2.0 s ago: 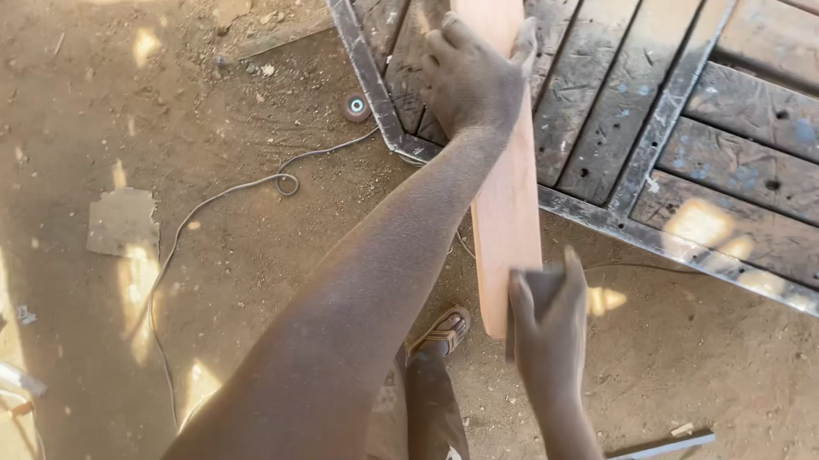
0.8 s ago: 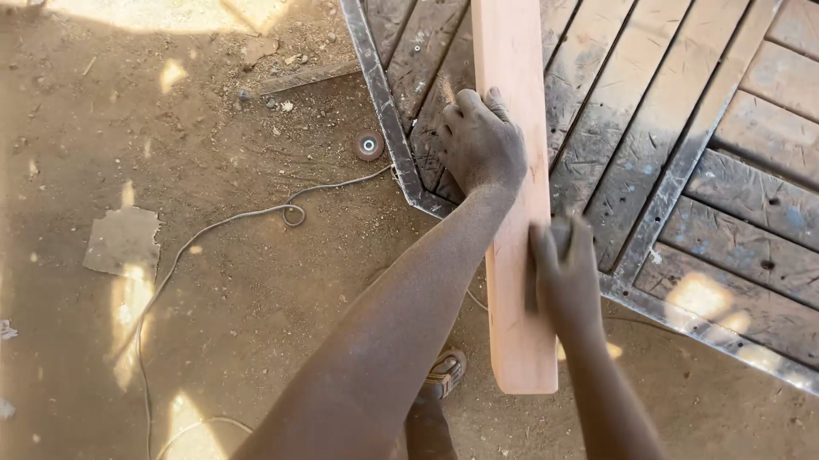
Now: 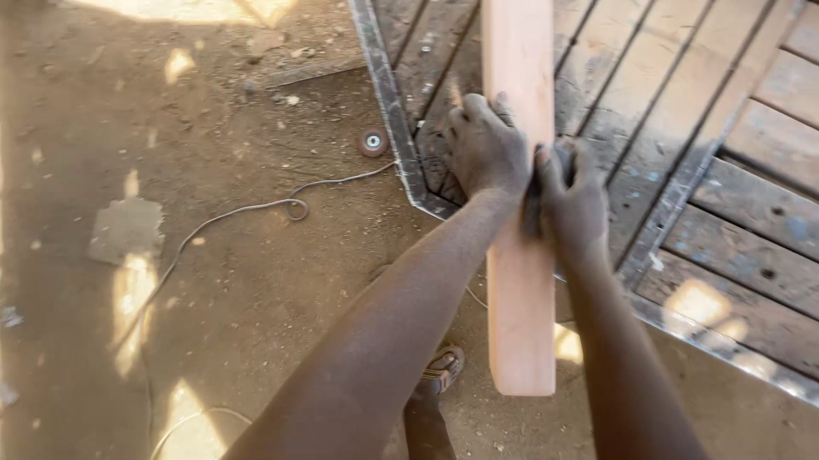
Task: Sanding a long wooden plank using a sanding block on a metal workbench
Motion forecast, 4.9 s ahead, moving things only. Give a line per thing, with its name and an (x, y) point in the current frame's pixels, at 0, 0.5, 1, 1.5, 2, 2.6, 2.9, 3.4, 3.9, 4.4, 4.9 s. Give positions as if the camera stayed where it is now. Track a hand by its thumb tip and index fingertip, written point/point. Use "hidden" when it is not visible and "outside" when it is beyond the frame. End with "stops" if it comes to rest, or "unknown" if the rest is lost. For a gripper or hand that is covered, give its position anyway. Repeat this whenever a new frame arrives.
long pale wooden plank: (522, 121) (520, 129) (525, 130) (527, 139) (526, 137) (536, 147) (531, 160) (532, 160) (520, 153) (516, 123) (516, 119)
dark sanding block: (545, 189) (539, 196) (533, 207) (537, 204) (506, 232) (505, 288) (515, 304) (540, 320) (524, 363) (518, 296) (526, 319)
left hand: (499, 96)/(485, 113) (494, 95)/(487, 112) (493, 95)/(488, 108) (493, 92)/(485, 105) (480, 90)/(478, 102) (477, 87)/(467, 89) (484, 103)/(486, 115) (484, 119)/(481, 94) (483, 103)/(478, 105) (489, 92)/(484, 104) (486, 87)/(481, 101)
right hand: (540, 145)/(558, 141) (532, 163)/(569, 140) (524, 181)/(572, 152) (522, 176)/(558, 147) (491, 207)/(546, 170) (488, 261)/(558, 234) (496, 281)/(559, 255) (521, 298)/(587, 271) (504, 341)/(565, 311) (464, 343)/(520, 271) (502, 343)/(508, 308)

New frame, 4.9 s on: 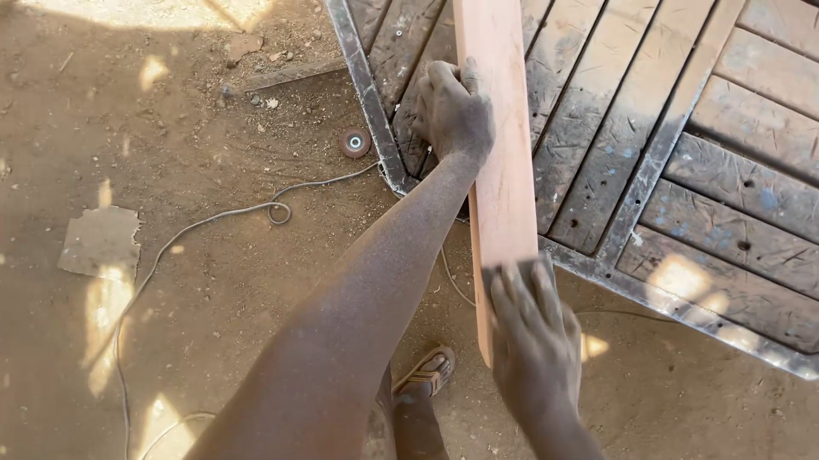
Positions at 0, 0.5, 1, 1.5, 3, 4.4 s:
long pale wooden plank: (499, 109) (513, 90) (513, 90) (513, 90) (506, 51) (506, 35)
dark sanding block: (516, 291) (502, 282) (494, 226) (494, 90) (466, 205) (487, 29)
left hand: (466, 62)/(462, 79) (453, 94)/(452, 94) (454, 120)/(453, 64) (453, 126)/(454, 79) (522, 307)/(452, 259) (536, 286)/(452, 234)
right hand: (493, 319)/(497, 281) (485, 311)/(483, 270) (471, 259)/(469, 217) (463, 128)/(473, 86) (472, 243)/(450, 215) (464, 58)/(468, 2)

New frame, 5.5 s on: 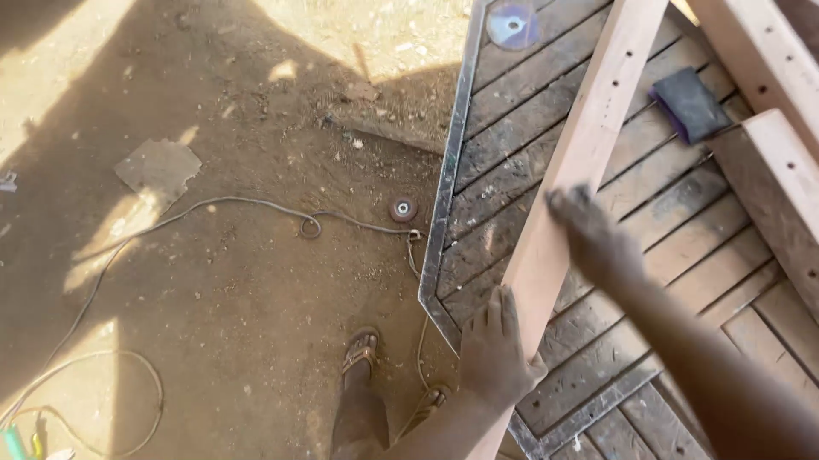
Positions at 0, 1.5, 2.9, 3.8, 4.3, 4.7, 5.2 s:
long pale wooden plank: (568, 192) (555, 189) (542, 223) (539, 237) (523, 275) (542, 233) (545, 227)
dark sanding block: (571, 207) (553, 243) (577, 240) (572, 235) (508, 343) (578, 224) (543, 269)
left hand: (534, 353)/(506, 286) (538, 339)/(502, 277) (524, 345)/(504, 276) (538, 342)/(511, 274) (446, 409)/(427, 342) (504, 330)/(467, 278) (515, 312)/(474, 280)
right hand: (581, 219)/(552, 194) (539, 270)/(540, 237) (565, 257)/(565, 224) (569, 260)/(568, 231) (485, 374)/(495, 326) (579, 241)/(559, 205) (534, 299)/(513, 279)

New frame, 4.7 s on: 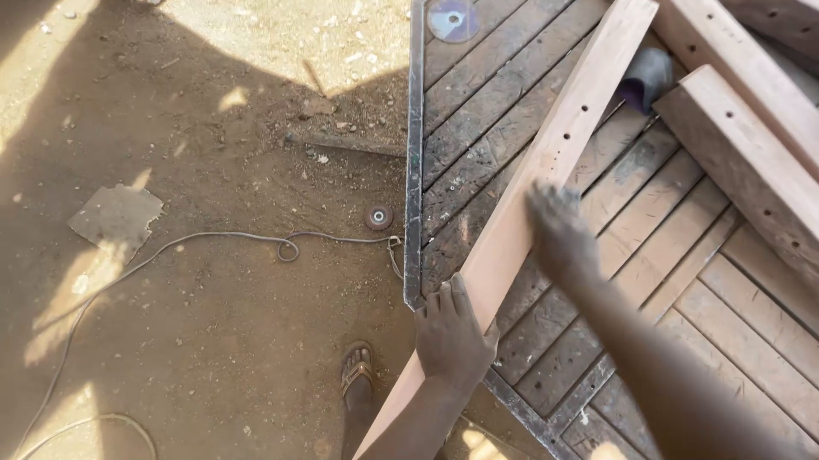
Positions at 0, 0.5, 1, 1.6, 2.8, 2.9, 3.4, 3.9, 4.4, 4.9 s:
long pale wooden plank: (518, 217) (521, 213) (522, 199) (537, 187) (529, 192) (520, 199) (509, 248) (508, 235) (512, 232) (503, 241)
dark sanding block: (553, 204) (525, 253) (516, 240) (520, 216) (556, 141) (534, 174) (485, 290) (559, 210) (543, 249) (510, 286)
left hand: (497, 320)/(453, 274) (505, 301)/(460, 275) (506, 288)/(469, 271) (510, 285)/(466, 258) (504, 278)/(468, 256) (507, 284)/(465, 252) (448, 343)/(431, 314) (487, 314)/(449, 273) (496, 306)/(453, 269) (464, 278)/(450, 269)
right hand: (557, 221)/(531, 188) (522, 285)/(498, 268) (511, 268)/(483, 245) (516, 236)/(494, 236) (528, 159)/(523, 135) (506, 191)/(499, 168) (446, 312)/(457, 280) (543, 220)/(539, 191) (524, 271)/(521, 236) (494, 304)/(489, 271)

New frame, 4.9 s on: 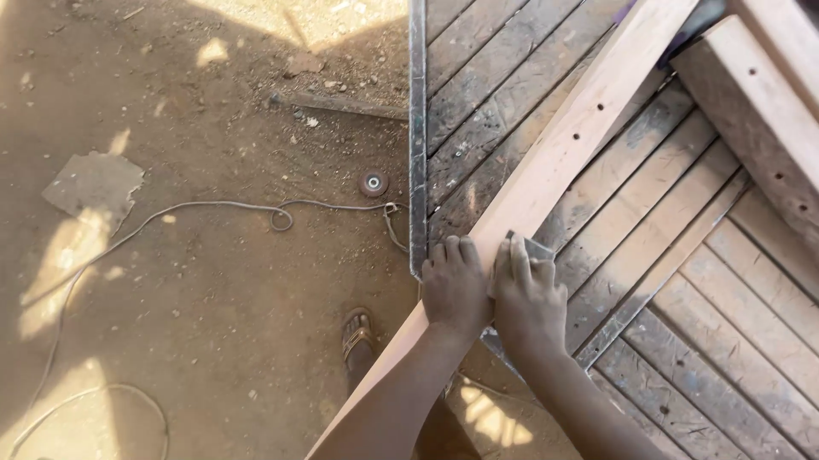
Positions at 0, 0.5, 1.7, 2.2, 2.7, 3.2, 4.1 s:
long pale wooden plank: (518, 211) (521, 188) (569, 139) (557, 161) (517, 232) (525, 230) (506, 240)
dark sanding block: (527, 258) (539, 216) (615, 62) (615, 48) (658, 93) (707, 58) (672, 64)
left hand: (477, 251)/(462, 242) (509, 271)/(459, 238) (582, 181)/(530, 153) (559, 202)/(521, 163) (520, 230)/(515, 199) (562, 244)/(522, 201) (548, 247)/(510, 199)
right hand: (510, 277)/(505, 243) (510, 233)/(509, 207) (612, 79)/(590, 69) (573, 68)/(584, 33) (642, 101)/(636, 80) (676, 63)/(674, 39) (647, 72)/(647, 48)

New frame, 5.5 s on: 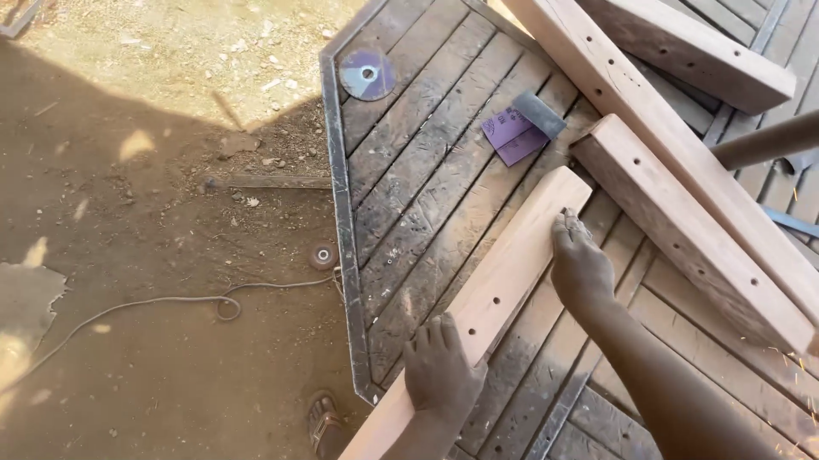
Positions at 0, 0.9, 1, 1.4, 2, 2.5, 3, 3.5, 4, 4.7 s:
long pale wooden plank: (454, 348) (475, 323) (479, 324) (479, 330) (481, 321) (485, 314) (479, 319) (481, 323) (480, 322) (465, 313)
dark sanding block: (568, 233) (542, 293) (544, 288) (531, 303) (522, 320) (521, 295) (531, 284) (547, 249) (542, 255) (523, 236)
left hand: (487, 363)/(443, 313) (514, 326)/(468, 291) (516, 323)/(467, 291) (493, 342)/(469, 291) (476, 320)/(455, 312) (470, 310)/(460, 306) (467, 309)/(460, 298) (470, 310)/(460, 304) (465, 311)/(457, 300) (443, 320)/(426, 311)
right hand: (575, 254)/(561, 216) (526, 321)/(517, 285) (532, 310)/(519, 281) (502, 329)/(503, 292) (529, 301)/(520, 304) (512, 275)/(535, 277) (520, 261)/(542, 270) (545, 229)/(571, 237) (538, 232)/(563, 238) (514, 220)/(547, 215)

